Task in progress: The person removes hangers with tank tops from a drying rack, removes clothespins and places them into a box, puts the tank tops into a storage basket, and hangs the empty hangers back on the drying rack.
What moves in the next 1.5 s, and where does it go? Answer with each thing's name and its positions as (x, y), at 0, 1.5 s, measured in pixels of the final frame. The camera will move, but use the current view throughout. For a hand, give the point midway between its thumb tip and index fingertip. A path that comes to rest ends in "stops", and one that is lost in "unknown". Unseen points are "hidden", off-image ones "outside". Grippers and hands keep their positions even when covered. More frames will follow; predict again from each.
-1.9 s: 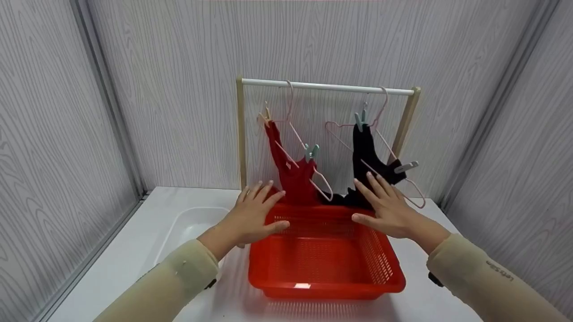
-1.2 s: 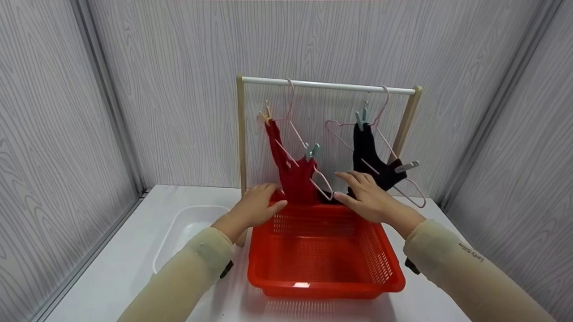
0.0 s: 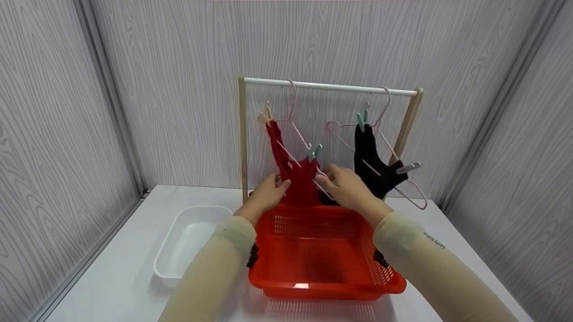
pink wire hanger: (299, 144) (307, 130)
teal clothespin: (314, 153) (346, 145)
right hand: (314, 172) (346, 159)

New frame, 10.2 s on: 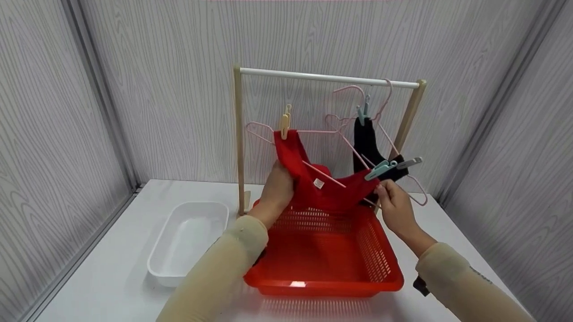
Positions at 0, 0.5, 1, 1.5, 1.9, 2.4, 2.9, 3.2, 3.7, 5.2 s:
red tank top: (321, 191) (322, 197) (320, 202) (314, 215) (310, 216) (310, 218) (309, 218) (310, 218) (311, 218) (315, 215)
yellow clothespin: (285, 124) (288, 125) (285, 129) (282, 134) (280, 135) (280, 137) (280, 137) (279, 139) (280, 139) (286, 133)
left hand: (294, 162) (297, 175) (293, 190) (282, 198) (275, 196) (279, 196) (274, 198) (272, 195) (274, 193) (284, 177)

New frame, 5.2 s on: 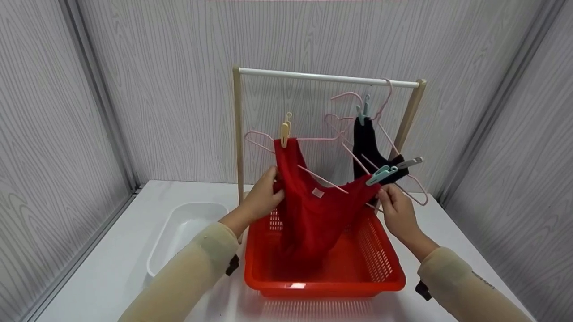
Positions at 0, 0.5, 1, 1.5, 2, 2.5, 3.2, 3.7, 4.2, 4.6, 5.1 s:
pink wire hanger: (327, 156) (321, 162) (322, 162) (322, 163) (322, 164) (321, 167) (318, 170) stops
red tank top: (314, 216) (312, 225) (311, 225) (311, 226) (312, 226) (312, 228) stops
yellow clothespin: (285, 133) (278, 145) (280, 143) (278, 145) (279, 146) (278, 150) (272, 151) (273, 152) (275, 157) stops
teal clothespin: (381, 174) (376, 178) (377, 178) (377, 179) (377, 181) (376, 182) (373, 184) stops
left hand: (283, 178) (283, 202) (277, 207) (273, 184) (271, 165) (267, 145) (268, 147) (271, 150) (274, 156) stops
right hand: (374, 189) (372, 192) (372, 193) (371, 194) (371, 195) (370, 196) (368, 198) stops

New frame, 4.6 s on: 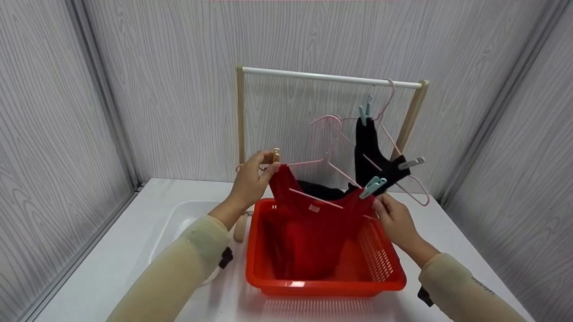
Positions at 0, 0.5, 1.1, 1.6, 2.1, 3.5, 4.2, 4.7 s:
yellow clothespin: (277, 157) (275, 158) (271, 153) (270, 152) (262, 154) (216, 191) (210, 221) (209, 234)
left hand: (276, 156) (275, 155) (271, 151) (270, 151) (262, 153) (221, 188) (212, 219) (210, 235)

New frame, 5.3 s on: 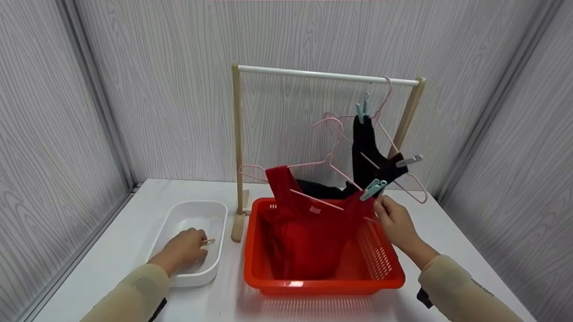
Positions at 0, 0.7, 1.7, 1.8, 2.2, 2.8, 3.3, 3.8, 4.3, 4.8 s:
red tank top: (311, 232) (312, 231) (313, 230) (313, 231) (313, 231) (312, 231) (312, 233) (316, 235) (320, 240) (325, 245)
left hand: (202, 243) (203, 243) (213, 208) (217, 203) (238, 185) (282, 170) (317, 167) (346, 168) (361, 171) (370, 174)

